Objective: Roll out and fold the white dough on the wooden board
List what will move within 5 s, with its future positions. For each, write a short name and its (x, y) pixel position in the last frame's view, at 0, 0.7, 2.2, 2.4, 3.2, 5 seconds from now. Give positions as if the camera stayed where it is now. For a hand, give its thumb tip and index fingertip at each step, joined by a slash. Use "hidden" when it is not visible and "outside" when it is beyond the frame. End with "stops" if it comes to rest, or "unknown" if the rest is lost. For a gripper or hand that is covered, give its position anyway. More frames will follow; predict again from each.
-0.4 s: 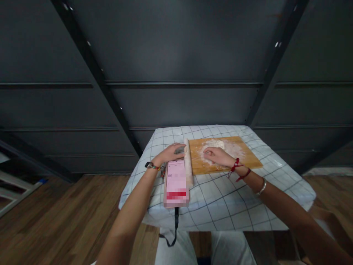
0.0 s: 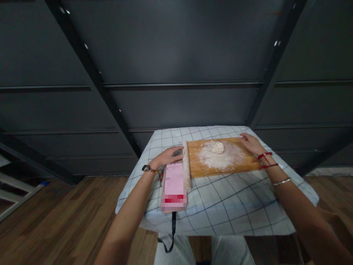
pink smartphone with strap: (174, 185) (174, 185) (165, 180) stops
left hand: (184, 158)/(185, 149) (171, 160)/(167, 161) (158, 171)/(156, 174) (159, 168)/(157, 168) (190, 147)/(188, 148) unknown
right hand: (238, 140)/(237, 137) (210, 178)/(203, 167) (207, 172)/(203, 154) (231, 143)/(232, 135) (226, 145)/(227, 140) unknown

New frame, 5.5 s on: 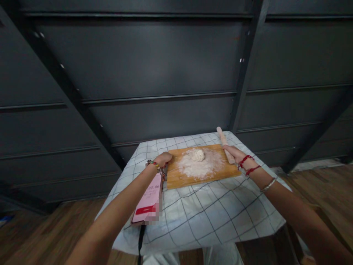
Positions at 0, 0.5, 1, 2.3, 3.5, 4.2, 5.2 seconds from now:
wooden rolling pin: (225, 145) (224, 146) (197, 149) (196, 151) (199, 162) (199, 157) (200, 162)
white dough: (198, 155) (198, 155) (198, 155) (198, 155) (200, 166) stops
right hand: (220, 147)/(218, 150) (220, 151)/(220, 153) (209, 154)/(210, 150) (203, 147)/(204, 149) (209, 160)/(212, 160) (209, 151)/(211, 153) (209, 156)/(206, 154)

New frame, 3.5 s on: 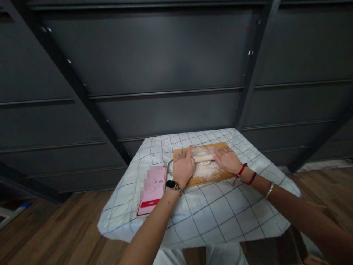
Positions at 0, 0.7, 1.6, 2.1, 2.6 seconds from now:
left hand: (190, 158)/(190, 146) (189, 150)/(189, 141) (191, 153)/(190, 144) stops
right hand: (213, 156)/(216, 156) (213, 148)/(215, 150) (213, 152)/(210, 150) (207, 149)/(205, 146) (209, 151)/(206, 148)

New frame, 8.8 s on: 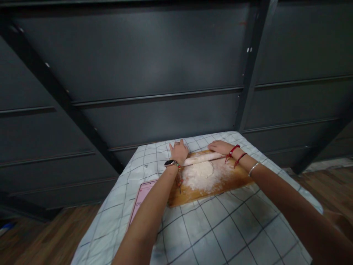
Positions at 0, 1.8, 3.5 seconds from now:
wooden rolling pin: (202, 158) (202, 159) (204, 167)
left hand: (185, 146)/(183, 141) (183, 152)/(181, 148) (190, 162)/(189, 152)
right hand: (211, 150)/(210, 152) (209, 152)/(206, 152) (215, 162)/(209, 159)

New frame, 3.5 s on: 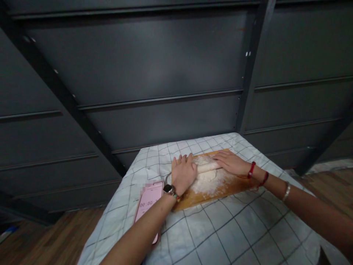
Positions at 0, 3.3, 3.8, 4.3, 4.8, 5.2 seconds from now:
left hand: (192, 163)/(191, 153) (198, 168)/(198, 158) (199, 169)/(199, 159) (193, 161)/(192, 154) stops

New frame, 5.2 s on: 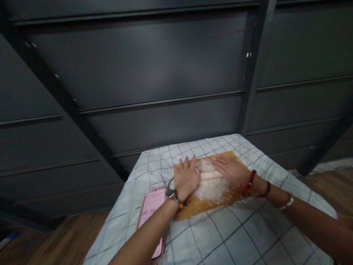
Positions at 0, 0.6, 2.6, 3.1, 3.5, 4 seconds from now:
left hand: (195, 167)/(193, 155) (194, 166)/(191, 154) (199, 169)/(196, 158) (203, 170)/(198, 160) (199, 169)/(196, 158) (201, 173)/(198, 160)
right hand: (217, 170)/(210, 164) (213, 165)/(207, 158) (215, 165)/(210, 158) (214, 160)/(210, 156) (214, 160)/(211, 154) (216, 167)/(210, 160)

